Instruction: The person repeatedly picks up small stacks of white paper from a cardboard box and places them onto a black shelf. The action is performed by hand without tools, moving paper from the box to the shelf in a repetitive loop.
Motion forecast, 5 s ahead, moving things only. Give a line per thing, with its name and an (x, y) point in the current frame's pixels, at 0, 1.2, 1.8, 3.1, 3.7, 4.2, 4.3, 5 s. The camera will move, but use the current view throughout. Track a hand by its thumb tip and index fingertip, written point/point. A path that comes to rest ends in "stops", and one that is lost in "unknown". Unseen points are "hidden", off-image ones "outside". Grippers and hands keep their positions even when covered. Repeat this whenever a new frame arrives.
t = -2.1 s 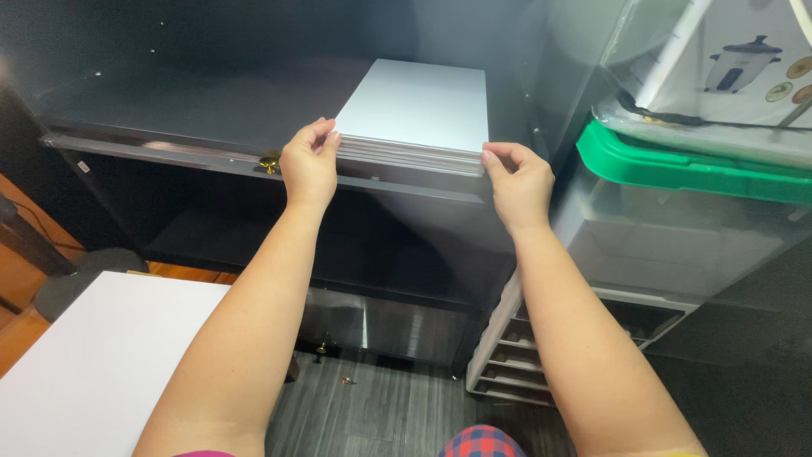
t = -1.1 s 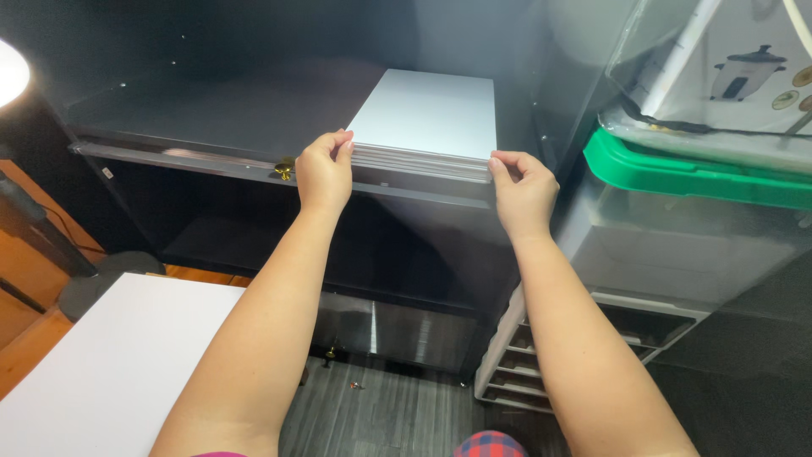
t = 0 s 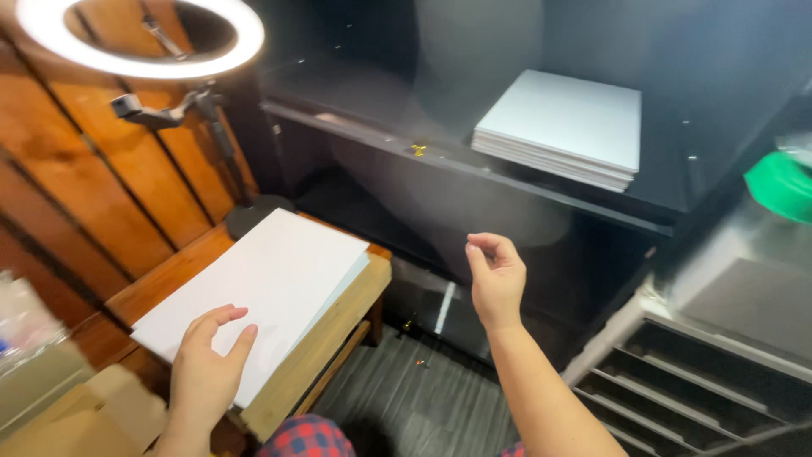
left hand: (249, 331)/(244, 315) (209, 377)/(209, 359) (207, 380)/(208, 360) (178, 384)/(145, 371) (177, 389)/(146, 375) (179, 389)/(157, 376) (173, 388)/(156, 372) (173, 383)/(152, 371)
right hand: (471, 245)/(472, 239) (259, 399)/(247, 372) (246, 406)/(249, 383) (265, 387)/(267, 386) (319, 352)/(309, 356) (318, 345)/(320, 332) (319, 349)/(322, 331) (320, 343)/(318, 325)

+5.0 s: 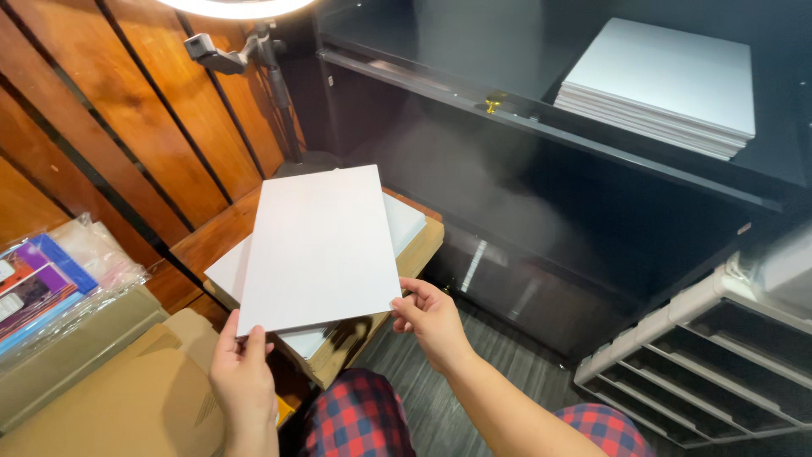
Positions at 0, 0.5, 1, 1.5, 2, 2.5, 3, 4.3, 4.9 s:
thin stack of white paper: (320, 245) (386, 155) (599, 51) (678, 70) (676, 78) (676, 78) (673, 74) (675, 66) (676, 67)
left hand: (255, 328)/(232, 315) (306, 246)/(281, 221) (504, 117)/(487, 91) (590, 98)/(564, 79) (583, 100)/(558, 88) (568, 106)/(570, 87) (574, 93)/(573, 84) (582, 84)/(578, 81) (580, 88)/(577, 84)
right hand: (395, 300)/(390, 282) (477, 229)/(467, 206) (693, 140)/(699, 121) (768, 143)/(771, 135) (772, 145)/(783, 149) (767, 158)/(767, 146) (766, 145)/(766, 133) (767, 130)/(769, 123) (765, 134)/(767, 127)

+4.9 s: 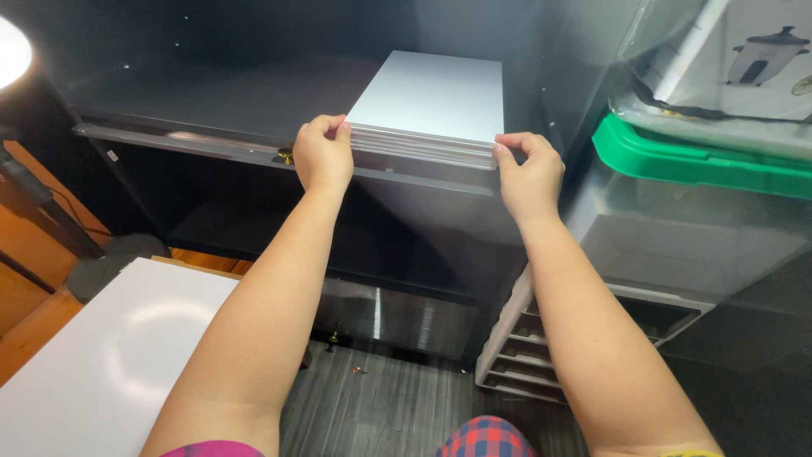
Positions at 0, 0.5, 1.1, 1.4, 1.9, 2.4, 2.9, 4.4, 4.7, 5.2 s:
left hand: (347, 128)/(345, 124) (336, 153)/(324, 133) (153, 365)/(148, 347) (49, 442)/(75, 394) outside/(89, 439) outside (2, 425)/(24, 390) (235, 390)/(259, 359) (291, 419)/(285, 361) (304, 430)/(290, 360)
right hand: (500, 146)/(498, 140) (498, 159)/(506, 138) (424, 295)/(420, 287) (409, 334)/(401, 345) (433, 367)/(407, 337) (419, 323)/(415, 362) (424, 331)/(410, 327) (222, 422)/(223, 405) (210, 435)/(225, 357) (215, 441)/(257, 350)

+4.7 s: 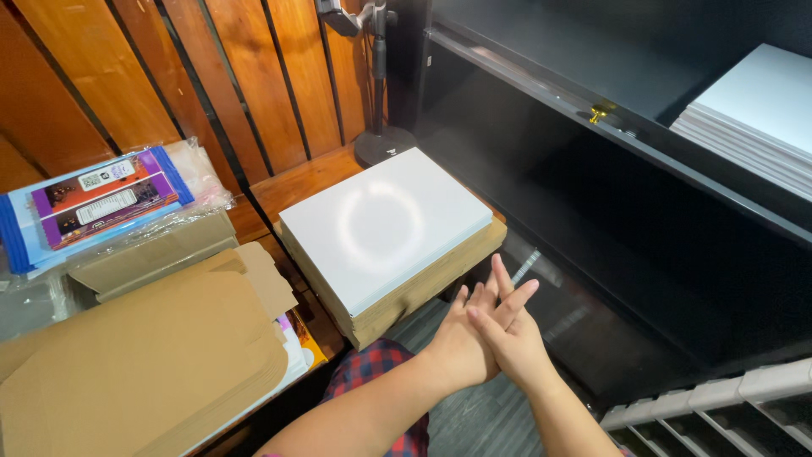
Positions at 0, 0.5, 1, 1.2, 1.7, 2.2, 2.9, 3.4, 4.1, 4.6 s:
left hand: (506, 336)/(534, 290) (520, 351)/(546, 291) (513, 363)/(533, 303) (457, 322)/(498, 306) (341, 293)/(365, 297) (278, 221)/(279, 211) (282, 224)/(282, 212) (280, 216)/(281, 205) (299, 219)/(284, 205) (309, 253)/(291, 244)
right hand: (472, 307)/(493, 259) (475, 314)/(513, 268) (468, 323)/(464, 305) (493, 310)/(497, 269) (538, 316)/(542, 289) (467, 285)/(463, 265) (403, 299)/(416, 269) (403, 300)/(416, 269) (407, 289)/(417, 269) (431, 303)/(446, 264)

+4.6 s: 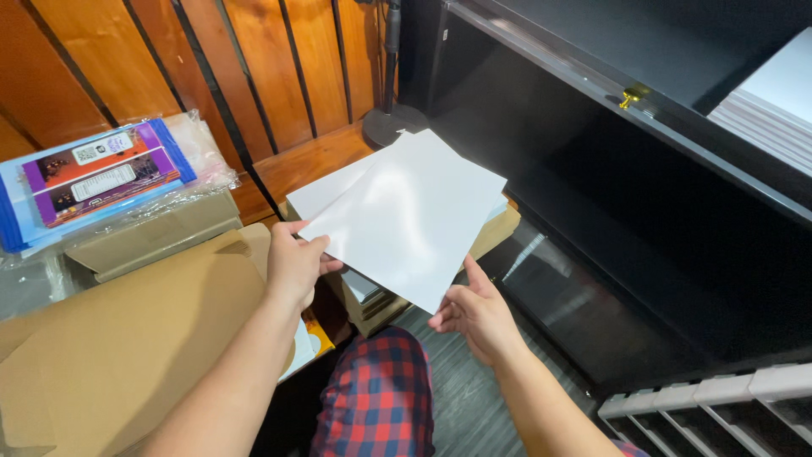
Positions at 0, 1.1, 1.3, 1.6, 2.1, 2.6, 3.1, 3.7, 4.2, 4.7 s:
glossy white paper: (406, 216) (422, 208) (421, 206) (422, 206) (420, 204) (423, 203) (455, 183) (756, 62) outside outside
left hand: (321, 236)/(301, 226) (356, 272)/(344, 268) (358, 273)/(338, 255) (358, 269)/(346, 250) (357, 270)/(349, 257) (359, 265)/(349, 246) (367, 245)/(352, 215) (647, 91)/(634, 62) outside outside
right hand: (447, 291)/(461, 251) (486, 260)/(489, 237) (491, 251)/(491, 239) (506, 261)/(499, 252) (489, 266)/(486, 255) (495, 263)/(481, 251) (527, 257)/(514, 223) outside outside outside

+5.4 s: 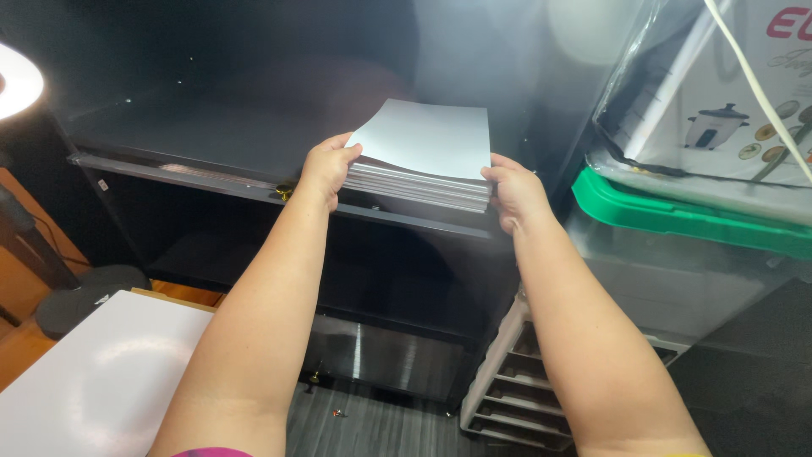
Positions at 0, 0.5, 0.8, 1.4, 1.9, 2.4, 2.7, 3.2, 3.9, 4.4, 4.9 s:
left hand: (365, 144)/(360, 134) (368, 151)/(363, 144) (368, 153)/(361, 147) (367, 161)/(354, 148) (361, 161)/(350, 145) (361, 161)/(354, 147) (360, 161)/(353, 146) (360, 163)/(352, 147) (362, 163)/(347, 140) (361, 161)/(347, 147) (360, 162)/(350, 149)
right hand: (476, 170)/(485, 154) (476, 174)/(486, 160) (477, 176)/(486, 164) (468, 179)/(480, 166) (472, 183)/(494, 169) (472, 184)/(496, 171) (470, 183)/(496, 172) (467, 188)/(493, 173) (474, 184)/(496, 172) (478, 183)/(494, 172) (482, 183)/(493, 172)

